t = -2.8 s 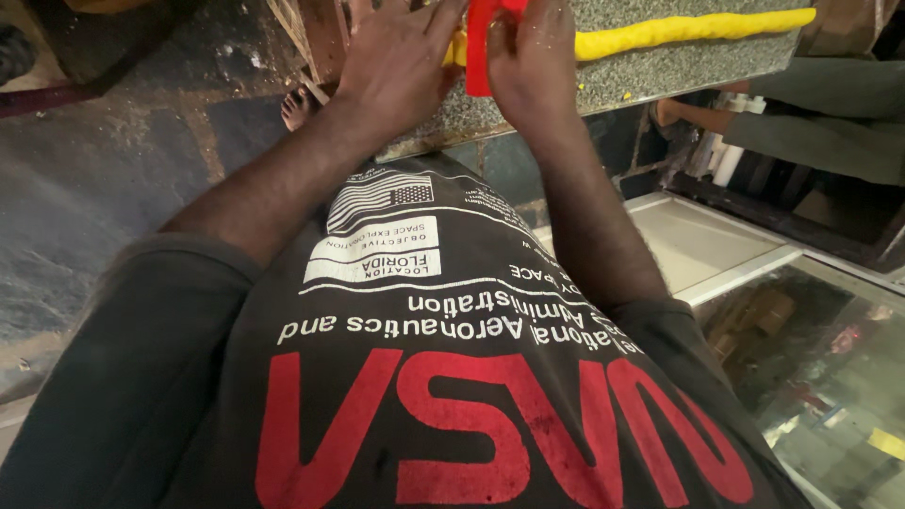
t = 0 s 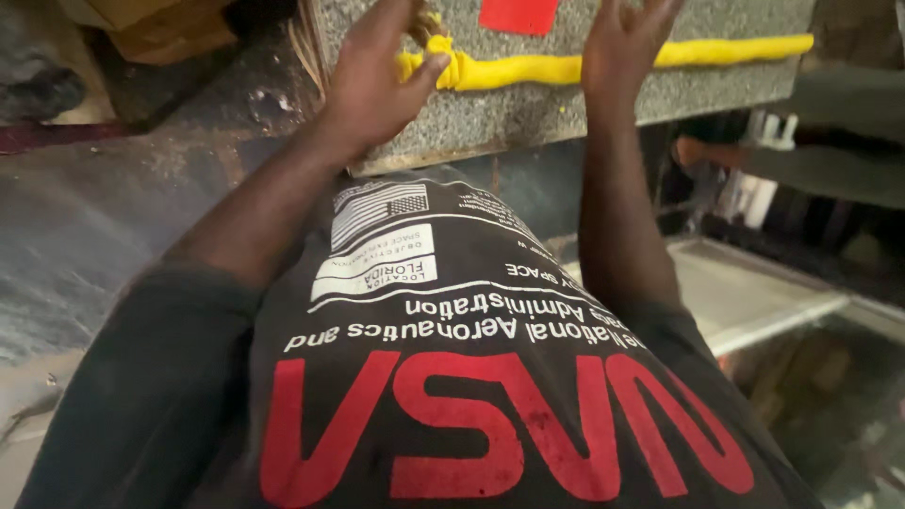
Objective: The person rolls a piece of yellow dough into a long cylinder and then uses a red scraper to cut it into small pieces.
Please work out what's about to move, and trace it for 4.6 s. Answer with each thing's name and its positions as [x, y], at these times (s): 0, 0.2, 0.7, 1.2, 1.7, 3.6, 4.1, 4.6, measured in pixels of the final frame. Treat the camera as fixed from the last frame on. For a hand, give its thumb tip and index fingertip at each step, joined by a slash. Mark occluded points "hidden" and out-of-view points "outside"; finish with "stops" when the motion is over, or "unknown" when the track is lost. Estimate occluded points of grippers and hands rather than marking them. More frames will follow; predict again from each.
red plastic scraper: [519, 9] [519, 9] [519, 9] [519, 9] [519, 9] [519, 9] outside outside
small yellow dough piece: [440, 47] [401, 39] hidden hidden hidden hidden hidden hidden
left hand: [442, 59]/outside outside outside outside outside outside [234, 9]/outside [412, 83]/[406, 9]
right hand: outside outside [289, 24]/outside [292, 118]/outside [343, 84]/outside outside unknown

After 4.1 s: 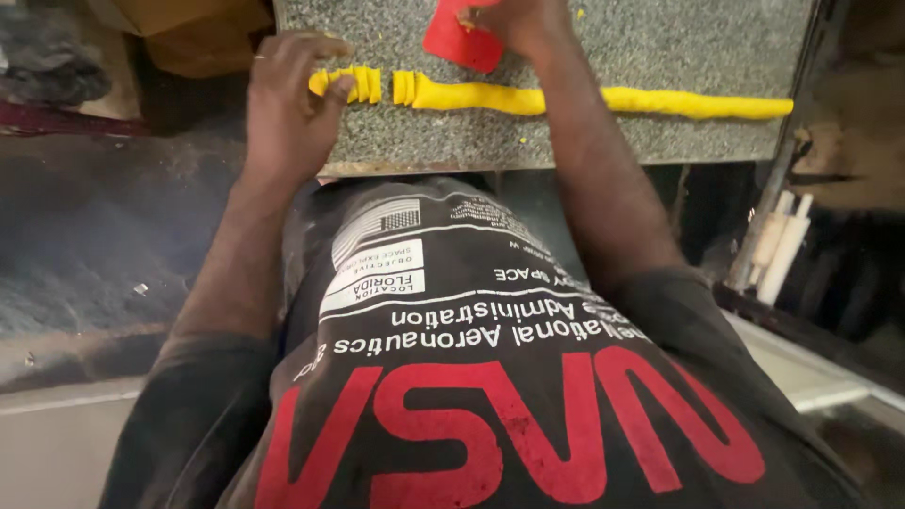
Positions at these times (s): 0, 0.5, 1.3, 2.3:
red plastic scraper: [607, 38] [675, 60] [561, 73] [549, 74]
left hand: [340, 83]/[336, 58] [477, 145]/[479, 84] [490, 133]/[486, 103] [487, 136]/[492, 95]

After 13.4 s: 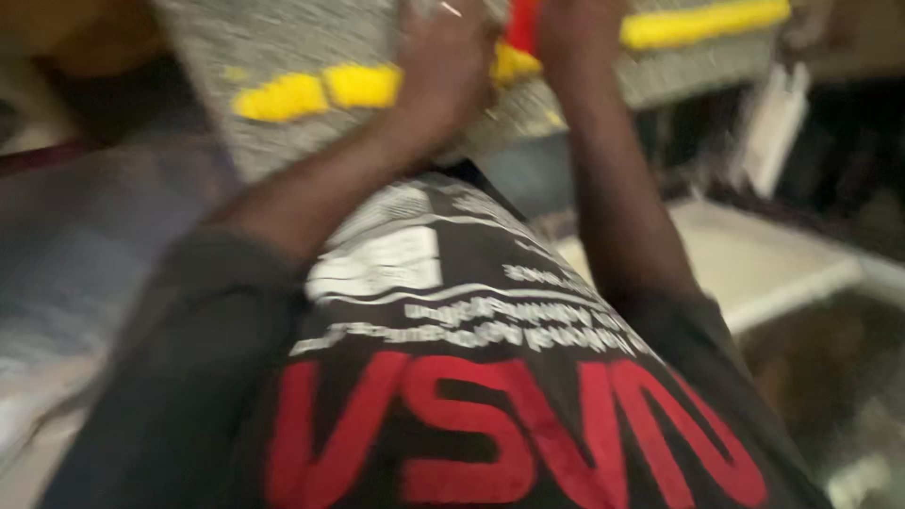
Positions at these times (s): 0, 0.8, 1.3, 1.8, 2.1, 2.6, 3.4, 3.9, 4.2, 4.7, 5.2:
red plastic scraper: hidden [531, 4] [467, 27] [453, 36] [457, 49] [471, 70] [531, 63] [558, 60] [546, 51] [420, 73] [400, 56]
left hand: [493, 80]/[499, 41] [385, 120]/[369, 47] [357, 126]/[339, 54] [354, 125]/[332, 53] [347, 132]/[332, 67] [352, 144]/[334, 62] [431, 143]/[425, 58] [432, 152]/[430, 72] [370, 164]/[344, 89] [367, 131]/[361, 59] [381, 102]/[367, 34]

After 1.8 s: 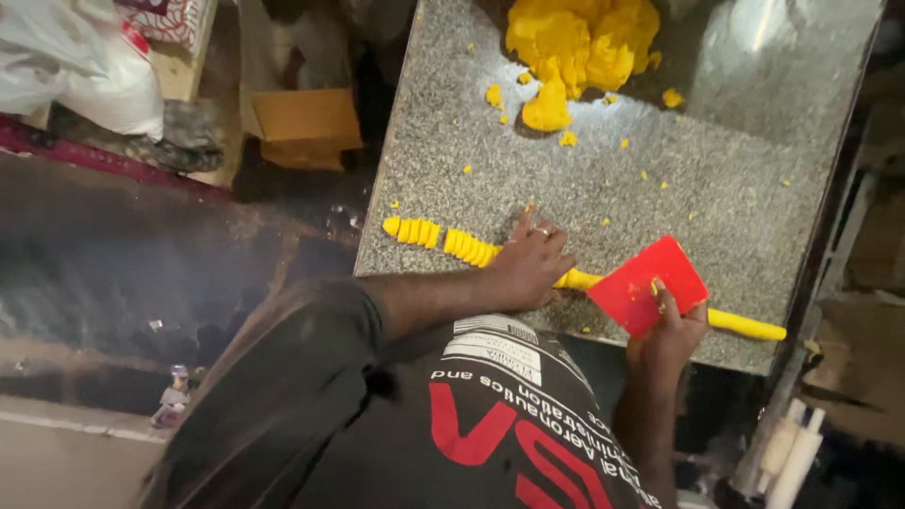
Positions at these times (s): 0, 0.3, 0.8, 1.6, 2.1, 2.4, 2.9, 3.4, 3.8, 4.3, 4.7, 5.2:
red plastic scraper: [648, 287] [646, 293] [648, 307] [664, 317] [672, 322] [673, 314] [606, 292] [591, 278] [588, 280] [600, 271] [599, 279] [581, 268]
left hand: [555, 301]/[568, 262] [551, 302]/[567, 268] [553, 310]/[571, 267] [585, 332]/[604, 285] [583, 338]/[605, 293] [546, 326]/[559, 280] [542, 305]/[561, 267] [557, 293]/[570, 257] [557, 294]/[567, 263] [557, 302]/[571, 264] [552, 297]/[570, 263] [549, 295]/[569, 266]
right hand: [658, 289]/[675, 277] [652, 289]/[669, 283] [654, 305]/[675, 298] [621, 277]/[631, 268] [611, 268]/[619, 255] [607, 274]/[614, 258] [602, 290]/[622, 280] [589, 278]/[614, 264] [587, 282]/[607, 267] [604, 264]/[625, 260] [597, 276]/[626, 256] [584, 268]/[603, 260]

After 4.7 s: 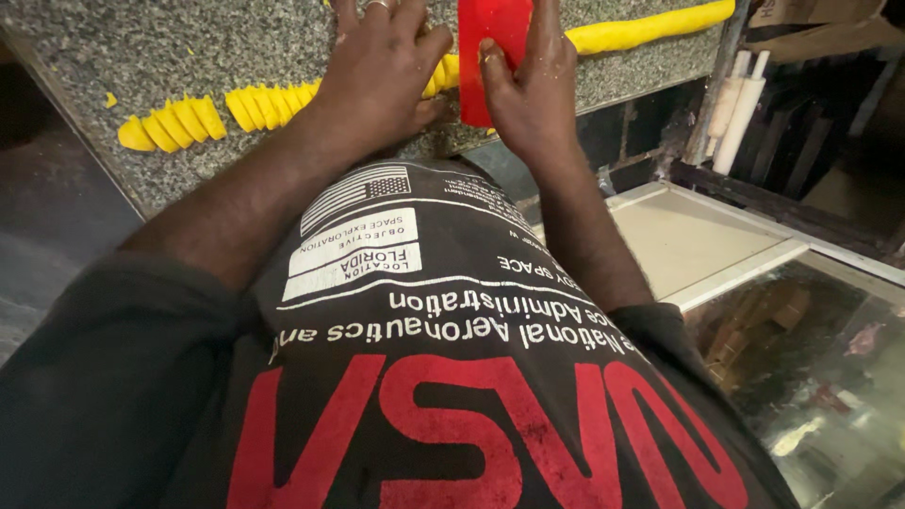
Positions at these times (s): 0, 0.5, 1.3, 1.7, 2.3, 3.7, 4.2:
red plastic scraper: [492, 49] [467, 37] [488, 46] [486, 37] [494, 45] hidden [499, 50]
left hand: [440, 109]/[443, 40] [436, 108]/[443, 45] [445, 118]/[448, 47] [449, 120]/[452, 41] [450, 119]/[456, 47] [454, 117]/[458, 46] [460, 113]/[462, 48]
right hand: [489, 46]/outside [471, 35]/[496, 6] [491, 42]/[517, 2] [508, 2]/outside [498, 34]/[526, 8] unknown

